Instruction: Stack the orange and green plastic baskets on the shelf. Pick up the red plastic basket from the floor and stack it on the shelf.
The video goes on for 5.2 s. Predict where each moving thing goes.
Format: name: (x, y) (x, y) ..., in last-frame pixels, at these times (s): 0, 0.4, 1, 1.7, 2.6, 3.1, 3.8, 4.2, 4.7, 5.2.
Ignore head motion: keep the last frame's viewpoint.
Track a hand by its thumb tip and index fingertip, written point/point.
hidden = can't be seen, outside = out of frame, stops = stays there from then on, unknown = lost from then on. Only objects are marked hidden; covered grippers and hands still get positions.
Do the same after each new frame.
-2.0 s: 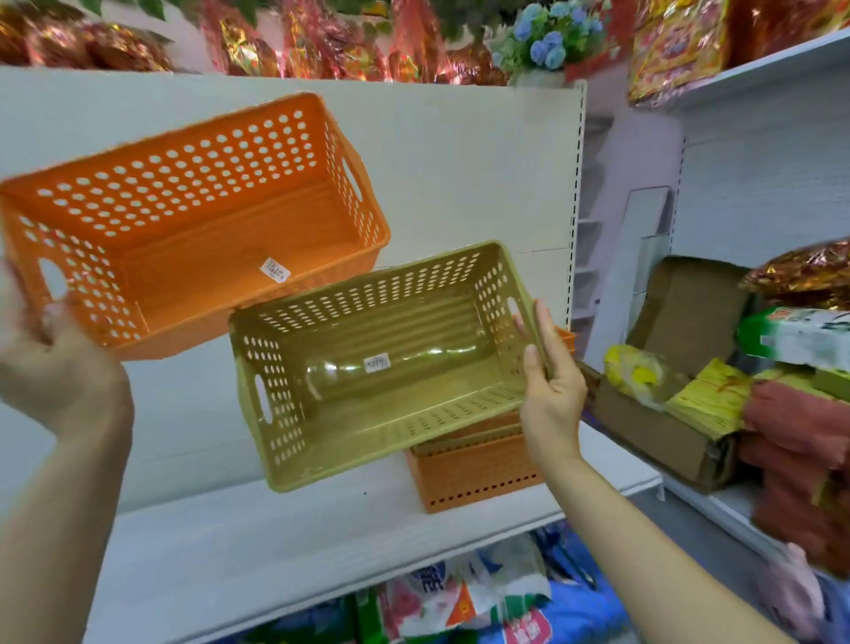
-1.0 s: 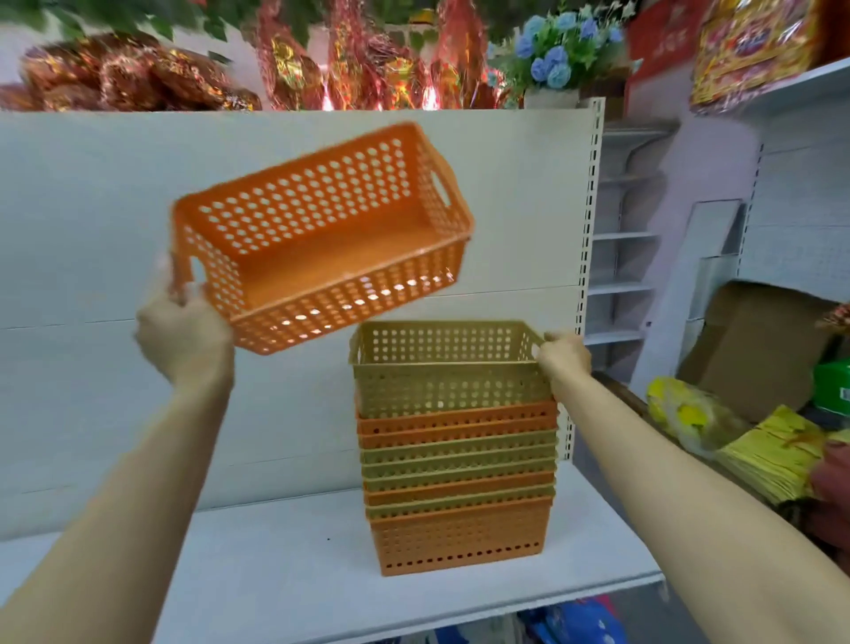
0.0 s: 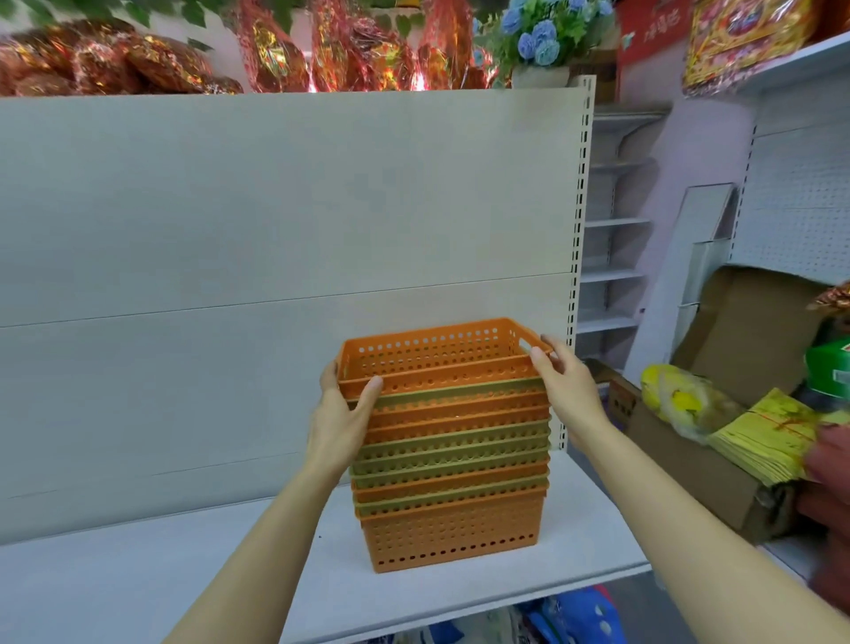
orange perforated plastic basket: (445, 364) (449, 368) (424, 371) stops
left hand: (378, 372)/(346, 356) (385, 373)/(345, 355) (344, 492)/(310, 451) outside unknown
right hand: (536, 342)/(537, 330) (543, 349)/(542, 338) (447, 472)/(450, 435) outside unknown

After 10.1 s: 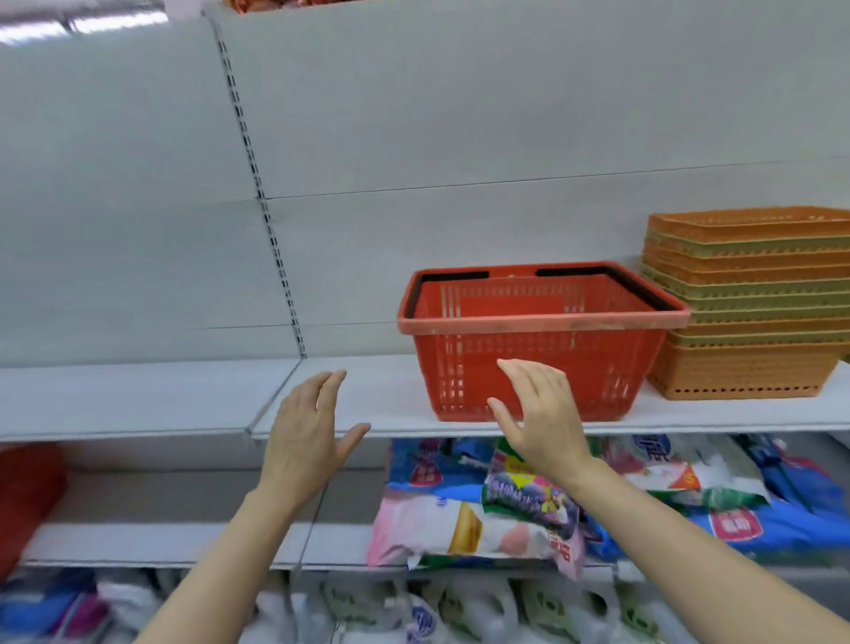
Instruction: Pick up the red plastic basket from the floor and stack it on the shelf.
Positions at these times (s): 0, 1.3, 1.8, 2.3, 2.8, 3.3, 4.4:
left hand: (367, 423)/(338, 376) outside outside outside outside outside outside
right hand: (493, 396)/(502, 364) outside outside outside outside outside outside

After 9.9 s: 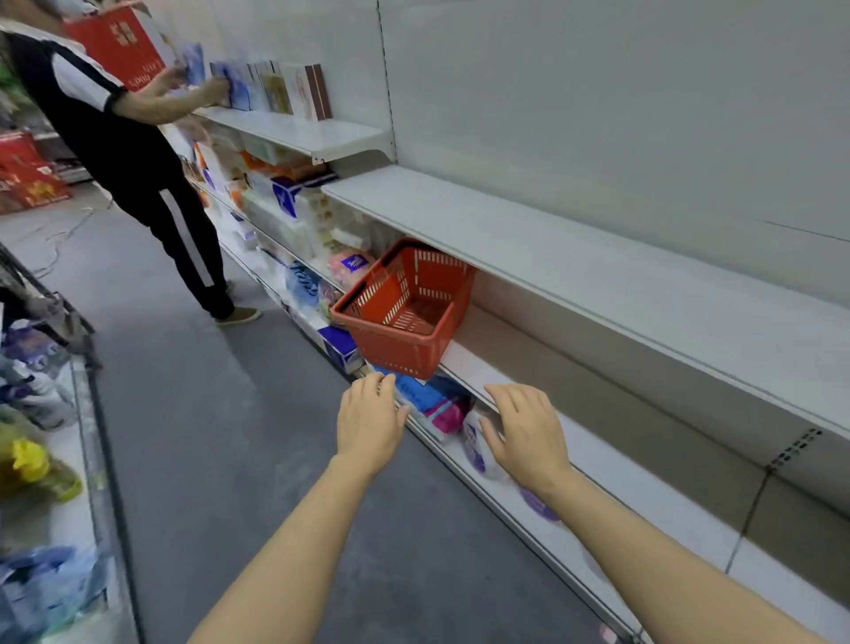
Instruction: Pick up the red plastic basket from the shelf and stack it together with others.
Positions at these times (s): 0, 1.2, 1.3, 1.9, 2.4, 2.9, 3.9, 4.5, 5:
red shopping basket: (405, 305) (396, 317) (397, 319) (406, 340) (417, 389) (438, 351) hidden hidden hidden
left hand: (406, 409)/(390, 381) (330, 331)/(321, 308) (332, 331)/(321, 307) (320, 348)/(315, 315) (287, 391)/(288, 338) (275, 336)/(256, 266) unknown
right hand: (485, 419)/(490, 397) (459, 314)/(475, 309) (466, 318)/(481, 318) (488, 367)/(498, 334) (544, 469)/(564, 416) (660, 523)/(716, 449) unknown

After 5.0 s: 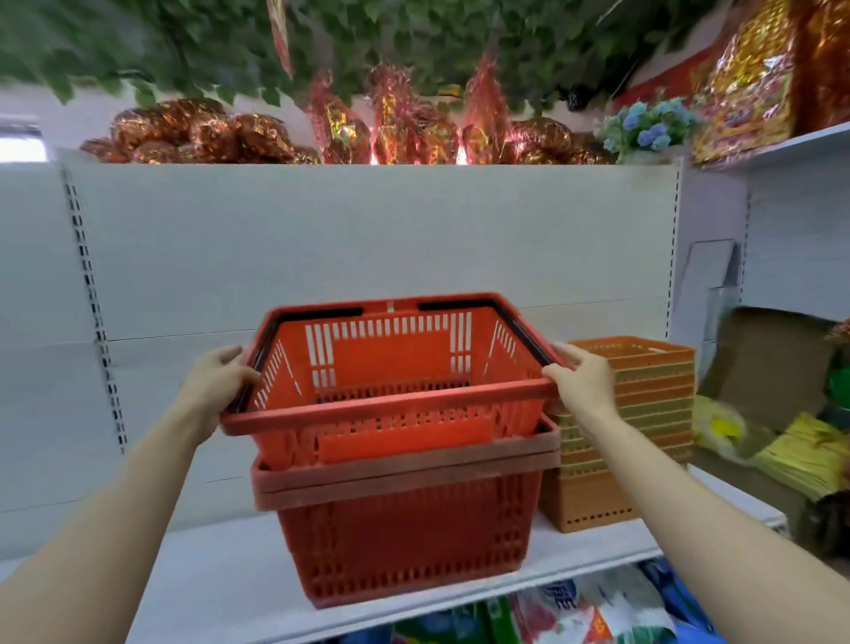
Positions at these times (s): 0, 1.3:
red shopping basket: (394, 385) (422, 429)
left hand: (260, 383)/(267, 358) (343, 484)/(296, 424)
right hand: (543, 368)/(545, 344) (542, 421)/(563, 393)

